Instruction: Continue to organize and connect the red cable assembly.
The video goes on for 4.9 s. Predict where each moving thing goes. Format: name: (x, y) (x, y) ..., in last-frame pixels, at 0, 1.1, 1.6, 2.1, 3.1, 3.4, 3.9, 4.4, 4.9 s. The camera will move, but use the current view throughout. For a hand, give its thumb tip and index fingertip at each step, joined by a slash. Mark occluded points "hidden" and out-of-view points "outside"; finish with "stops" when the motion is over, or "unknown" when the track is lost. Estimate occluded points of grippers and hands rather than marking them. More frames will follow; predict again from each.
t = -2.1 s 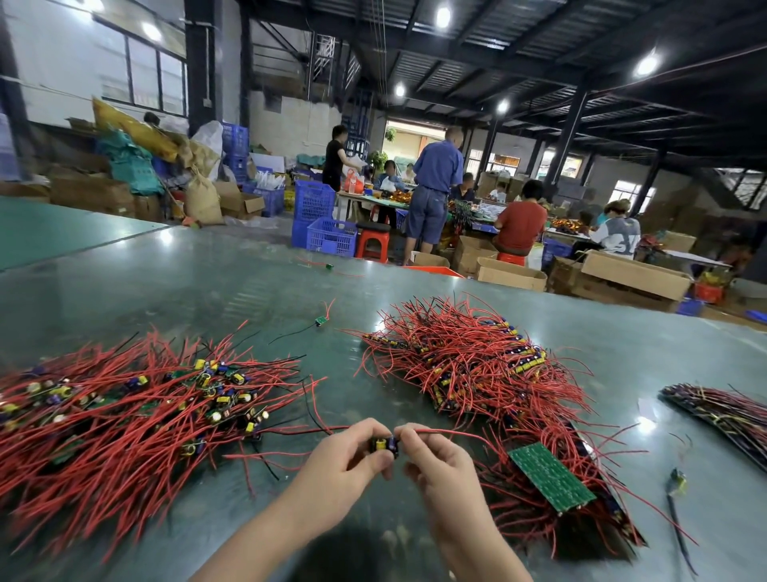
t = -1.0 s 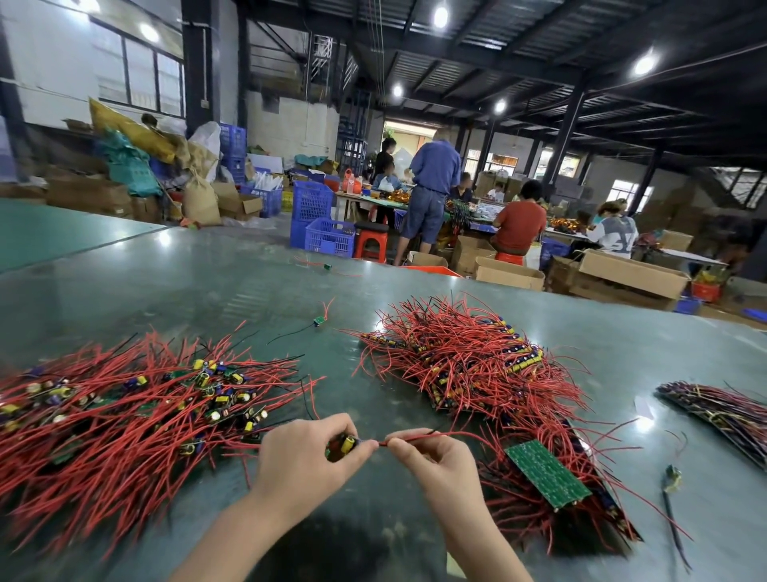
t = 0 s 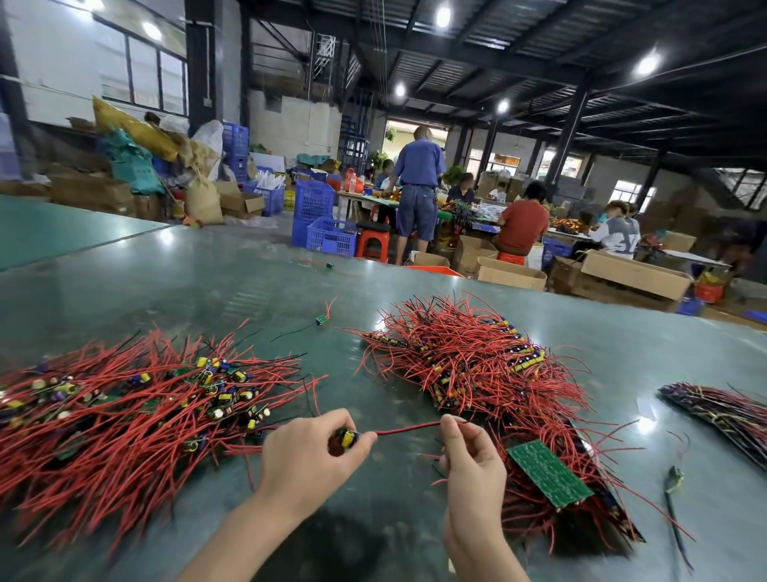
small circuit board with red wires: (344, 439) (323, 425) (311, 409) (385, 430) (383, 443) (371, 449) (369, 447) (342, 440) (330, 432)
left hand: (377, 434)/(342, 449) (352, 412)/(324, 435) (345, 392)/(325, 420) (377, 440)/(390, 422) (390, 451)/(379, 423) (384, 451)/(391, 441) (383, 439)/(382, 461) (382, 433)/(348, 439) (373, 432)/(329, 446)
right hand: (445, 418)/(443, 422) (445, 416)/(442, 419) (426, 429)/(388, 408) (389, 436)/(386, 430) (388, 439)/(388, 434) (382, 446)/(383, 448) (393, 433)/(389, 434) (396, 435)/(397, 434) (402, 431)/(407, 434)

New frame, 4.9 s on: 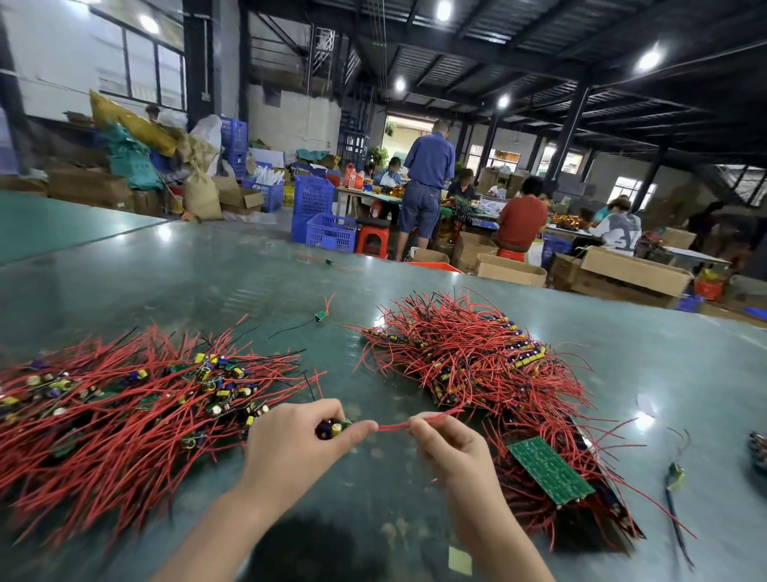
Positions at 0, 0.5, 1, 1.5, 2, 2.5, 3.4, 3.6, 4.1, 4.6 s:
small circuit board with red wires: (330, 428) (324, 428) (323, 426) (319, 425) (301, 417) (297, 413) (186, 374) stops
small circuit board with red wires: (345, 438) (345, 438) (345, 438) (345, 438) (345, 438) (345, 438) (345, 438) (349, 454) (370, 400) (393, 443)
left hand: (373, 429)/(329, 443) (365, 429)/(319, 437) (372, 418)/(316, 445) (364, 412)/(312, 444) (348, 418)/(325, 422) (340, 406)/(296, 425) (360, 456)/(346, 423) (355, 454)/(339, 448) (359, 414)/(366, 414) (387, 461)/(420, 444)
right hand: (403, 428)/(407, 431) (415, 420)/(416, 420) (423, 418)/(421, 424) (431, 413)/(429, 419) (425, 420)/(431, 436) (422, 418)/(423, 422) (394, 444)/(380, 442) (392, 447)/(377, 446) (387, 425)/(370, 413) (389, 428)/(378, 420)

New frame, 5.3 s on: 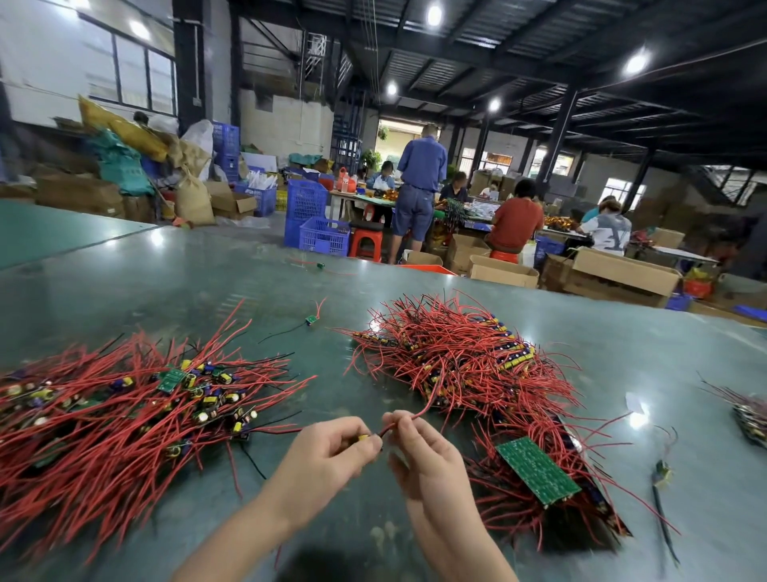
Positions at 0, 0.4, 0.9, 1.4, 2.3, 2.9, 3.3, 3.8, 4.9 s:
small circuit board with red wires: (362, 440) (340, 440) (349, 439) (349, 444) (332, 440) (338, 447) (312, 430) (289, 424) (293, 428)
left hand: (388, 434)/(370, 460) (374, 433)/(349, 447) (377, 434)/(368, 460) (380, 447)/(356, 455) (373, 439)/(327, 459) (362, 438)/(320, 459) (341, 421)/(299, 443) (321, 420)/(281, 442) (323, 412)/(277, 440)
right hand: (389, 429)/(380, 430) (380, 432)/(379, 436) (389, 425)/(384, 422) (391, 427)/(387, 429) (395, 424)/(395, 437) (426, 422)/(424, 435) (427, 419)/(416, 423) (407, 429)/(407, 430) (412, 446)/(414, 445)

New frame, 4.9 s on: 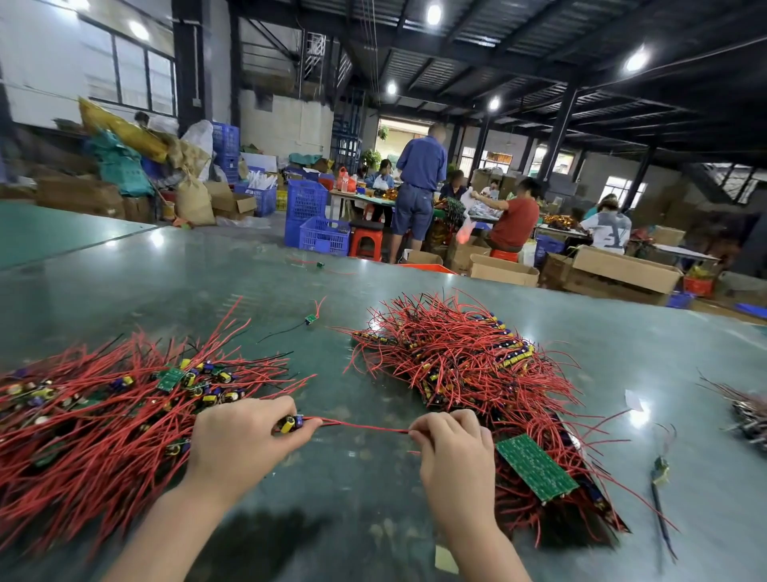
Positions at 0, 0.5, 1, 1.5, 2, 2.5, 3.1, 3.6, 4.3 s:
small circuit board with red wires: (289, 424) (283, 408) (331, 441) (341, 447) (335, 442) (317, 429) (315, 431) (322, 416) (325, 390)
left hand: (321, 410)/(275, 438) (321, 399)/(294, 430) (361, 440)/(322, 455) (373, 442)/(332, 458) (363, 438)/(325, 455) (347, 426)/(309, 446) (347, 429)/(306, 447) (322, 381)/(337, 426) (337, 412)/(333, 387)
right hand: (410, 443)/(412, 442) (460, 398)/(431, 393) (383, 425)/(377, 434) (406, 422)/(403, 419) (435, 410)/(434, 412) (435, 406)/(428, 406) (438, 409)/(431, 405) (458, 396)/(435, 391) (415, 410)/(392, 423)

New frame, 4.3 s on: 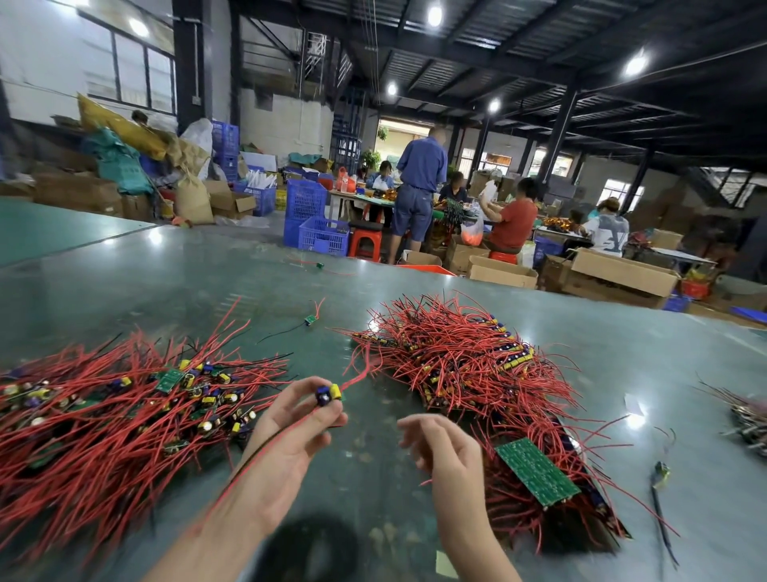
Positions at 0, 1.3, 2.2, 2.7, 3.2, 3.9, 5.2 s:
small circuit board with red wires: (327, 394) (360, 450) (341, 450) (337, 453) (333, 457) (322, 443) (231, 389)
left hand: (339, 415)/(335, 390) (374, 440)/(376, 457) (376, 435)/(348, 468) (375, 440)/(343, 468) (372, 444)/(334, 472) (364, 427)/(336, 457) (257, 375)/(246, 390)
right hand: (417, 414)/(393, 427) (380, 437)/(384, 440) (398, 429)/(400, 429) (409, 424)/(404, 421) (438, 415)/(433, 412) (440, 411)/(439, 404) (486, 409)/(468, 400)

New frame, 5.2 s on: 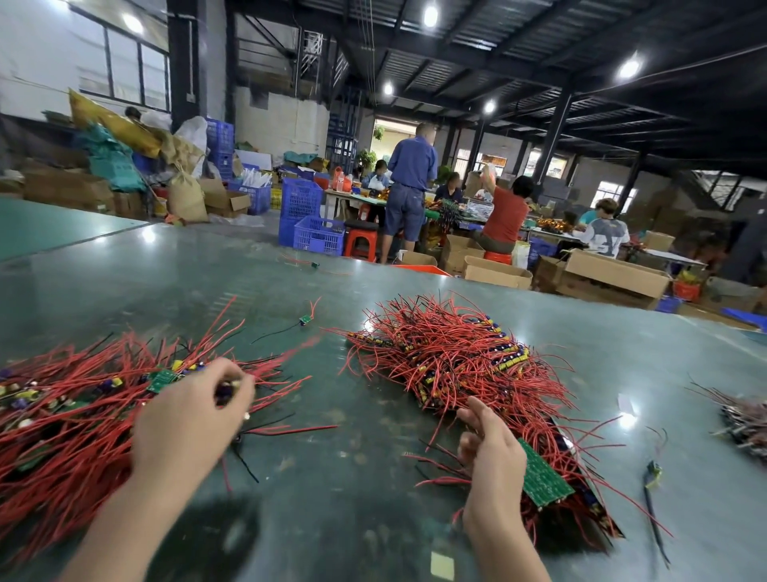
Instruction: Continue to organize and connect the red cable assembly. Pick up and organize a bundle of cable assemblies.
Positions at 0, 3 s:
small circuit board with red wires: (225, 390) (158, 404)
green circuit panel of cable assemblies: (535, 473) (374, 417)
left hand: (252, 375)/(240, 391) (352, 443)/(356, 418)
right hand: (482, 410)/(464, 400) (420, 425)/(385, 401)

